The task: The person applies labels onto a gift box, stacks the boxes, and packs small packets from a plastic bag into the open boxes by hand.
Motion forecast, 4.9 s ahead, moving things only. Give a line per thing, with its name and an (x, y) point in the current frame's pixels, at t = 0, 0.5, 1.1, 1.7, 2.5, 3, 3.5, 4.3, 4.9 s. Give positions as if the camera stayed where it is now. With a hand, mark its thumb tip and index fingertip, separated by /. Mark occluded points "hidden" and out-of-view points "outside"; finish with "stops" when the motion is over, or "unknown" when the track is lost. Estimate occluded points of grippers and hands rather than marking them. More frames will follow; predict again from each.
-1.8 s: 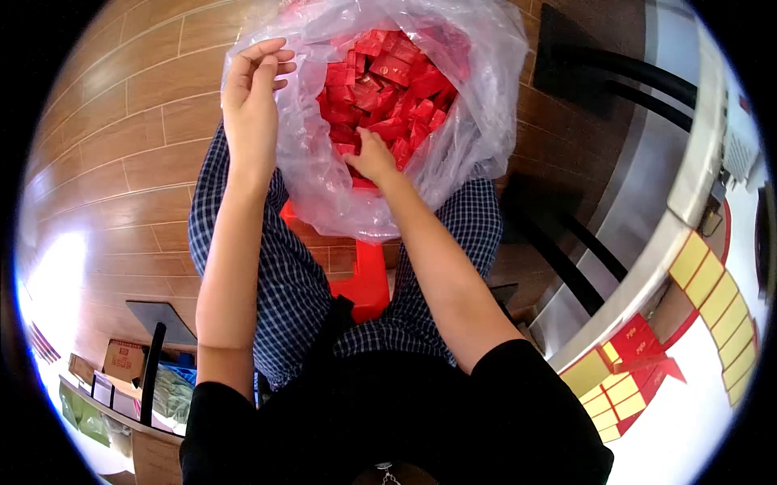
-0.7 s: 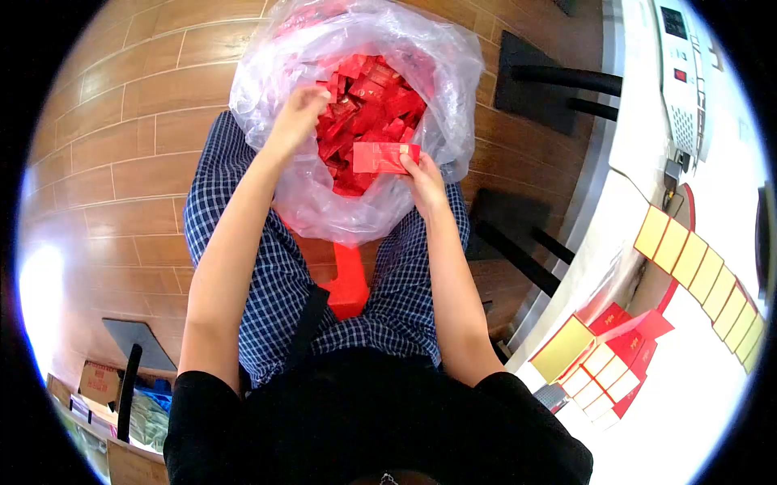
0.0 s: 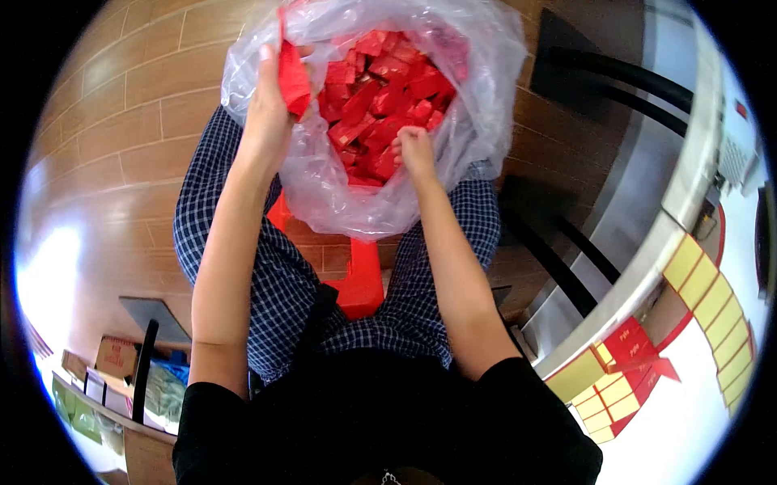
bunch of red foil packets: (293, 75) (340, 65) (367, 256) (445, 374) (582, 440) (607, 398) (589, 387) (581, 389) (578, 367)
left hand: (271, 49)/(312, 56) (329, 70)/(320, 62) (355, 226)/(377, 219) (451, 395)/(445, 315) (593, 445)/(615, 422) (593, 380)/(594, 378) (596, 375)/(600, 374) (598, 374)/(604, 376) (607, 383)/(609, 378)
right hand: (398, 130)/(407, 125) (384, 163)/(391, 145) (364, 308)/(375, 258) (426, 404)/(468, 399) (585, 443)/(594, 441) (604, 395)/(621, 403) (599, 384)/(608, 380) (606, 384)/(603, 383) (609, 364)/(618, 356)

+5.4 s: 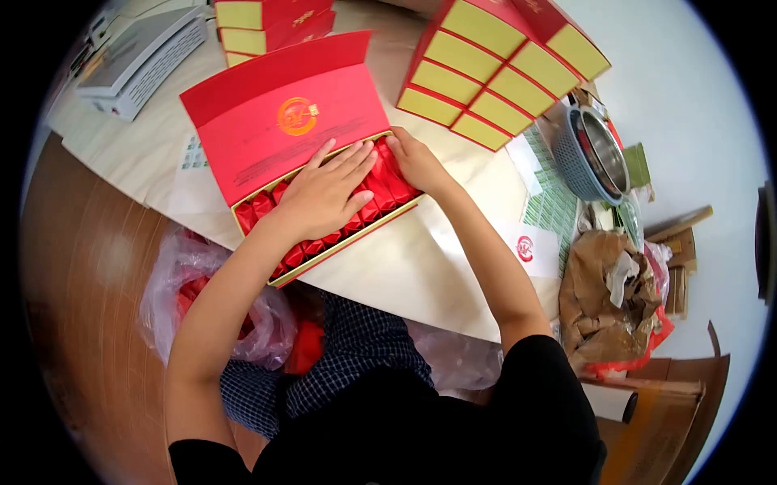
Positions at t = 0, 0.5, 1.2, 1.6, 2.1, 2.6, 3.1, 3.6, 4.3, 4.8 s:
red and yellow gift box: (318, 192) (318, 192) (318, 192) (318, 192) (318, 192) (318, 192) (318, 192) (322, 185) (327, 212) (326, 207)
translucent paper sheet with red logo: (520, 249) (520, 249) (518, 246) (519, 250) (371, 293) (327, 198) (326, 201) (329, 199) hidden hidden
left hand: (366, 194)/(373, 153) (358, 194)/(364, 155) (344, 216)/(350, 180) (342, 211)/(347, 177) (327, 276)/(323, 274) (250, 218)/(238, 234) (253, 223)/(228, 222) (232, 187)/(219, 177) (311, 258)/(280, 202) (213, 200)/(207, 175)
right hand: (391, 136)/(386, 132) (494, 208)/(498, 196) (503, 226)/(503, 215) (514, 228)/(515, 227) (412, 270)/(412, 254) (393, 137)/(399, 143) (389, 138)/(396, 138) (397, 116)/(384, 117) (373, 211)/(357, 179) (354, 193)/(341, 166)

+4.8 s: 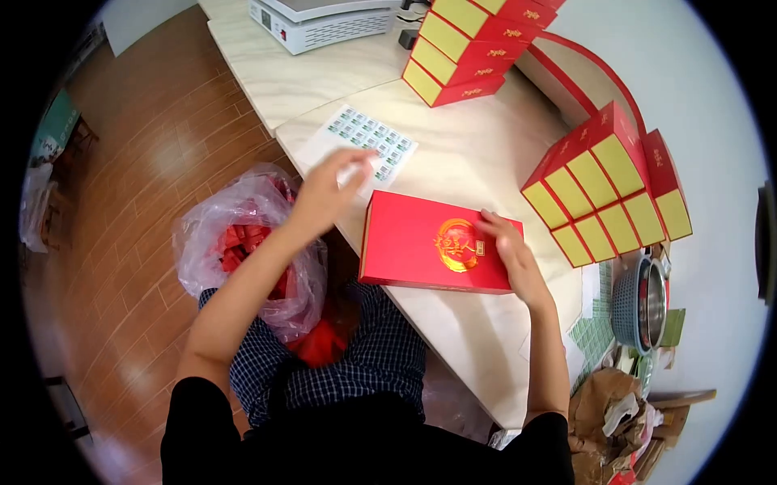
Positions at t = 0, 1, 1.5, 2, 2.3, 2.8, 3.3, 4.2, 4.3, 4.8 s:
red and yellow gift box: (439, 242) (441, 245) (441, 245) (441, 245) (441, 245) (441, 245) (441, 245) (456, 287) stops
white sheet of QR labels: (359, 150) (359, 150) (347, 149) (345, 145) (345, 145) (341, 147) (338, 148) (352, 153) stops
white QR code label: hidden hidden hidden hidden hidden hidden (379, 153) (407, 258) (400, 260) (395, 262)
left hand: (372, 179)/(372, 155) (383, 175)/(377, 147) (364, 181)/(375, 155) (382, 163)/(363, 138) (375, 162)/(363, 137) unknown
right hand: (484, 247)/(482, 220) (390, 165)/(386, 154) (395, 160)/(390, 157) (395, 156)/(392, 153) (393, 154)/(389, 149) (382, 156)/(378, 151) (385, 156)/(384, 152) (418, 250)/(422, 238) (413, 254)/(417, 239) (405, 262)/(408, 240)

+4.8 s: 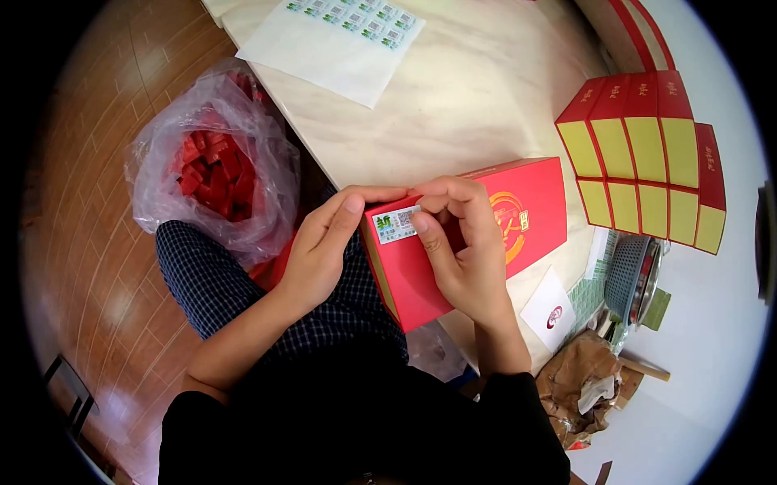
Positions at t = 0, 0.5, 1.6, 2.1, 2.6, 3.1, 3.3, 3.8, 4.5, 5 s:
red and yellow gift box: (464, 239) (464, 242) (466, 238) (467, 227) (464, 211) (494, 174) (482, 183) (477, 180) (474, 182) hidden
right hand: (411, 222)/(420, 191) (410, 224)/(419, 195) (418, 218)/(422, 177) (408, 314)/(432, 276) (409, 304)/(453, 300) (604, 266)/(589, 244) (600, 259)/(609, 261) stops

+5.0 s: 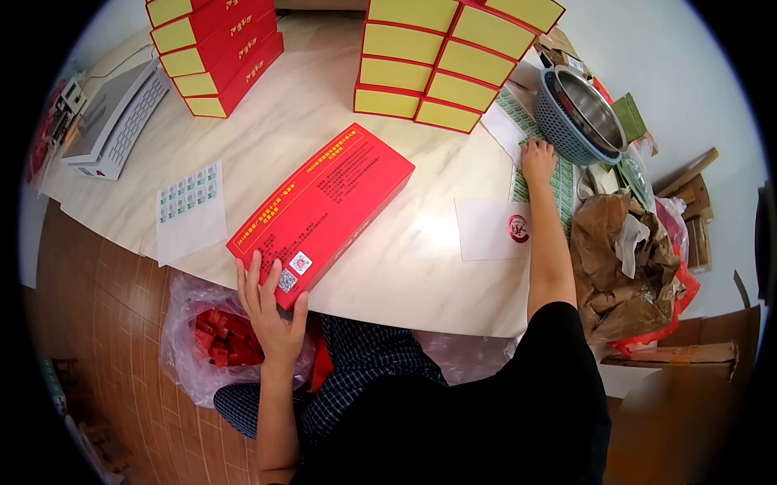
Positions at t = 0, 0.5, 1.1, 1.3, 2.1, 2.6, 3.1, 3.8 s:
red and yellow gift box: hidden hidden (320, 215) (320, 215) (292, 222) stops
green label: hidden hidden (526, 144) (535, 142) (314, 231) (306, 243) stops
right hand: (524, 147)/(533, 139) (527, 146)/(531, 139) (529, 146)/(532, 137) (531, 146)/(533, 138) (312, 236)/(314, 223) (306, 248)/(297, 219) (306, 250)/(295, 215) (306, 249)/(295, 210)

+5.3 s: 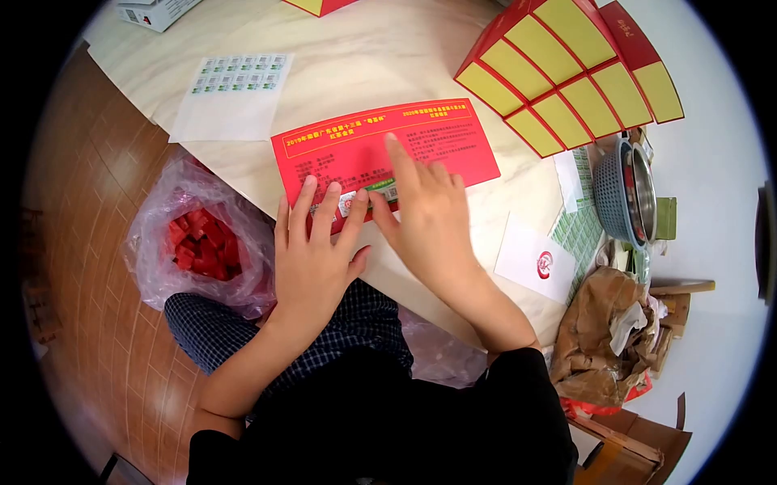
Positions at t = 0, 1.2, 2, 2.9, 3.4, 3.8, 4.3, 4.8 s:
red and yellow gift box: (386, 158) (368, 125) outside stops
green label: (382, 193) (416, 4) stops
red and yellow gift box: (572, 21) (572, 21) (572, 21) outside (348, 187) (369, 204) (392, 165) (382, 153)
left hand: (359, 251)/(363, 196) (296, 179)/(282, 137) (308, 157)/(306, 135) (292, 151)/(286, 129) (254, 204)/(242, 183) (268, 219)/(252, 190) (300, 183)/(283, 122) (294, 184)/(286, 121)
right hand: (381, 195)/(397, 142) (328, 222)/(359, 148) outside (514, 14)/outside (420, 263)/(421, 184) (480, 230)/(493, 210) (579, 111)/(573, 76) (387, 112)/(398, 79)

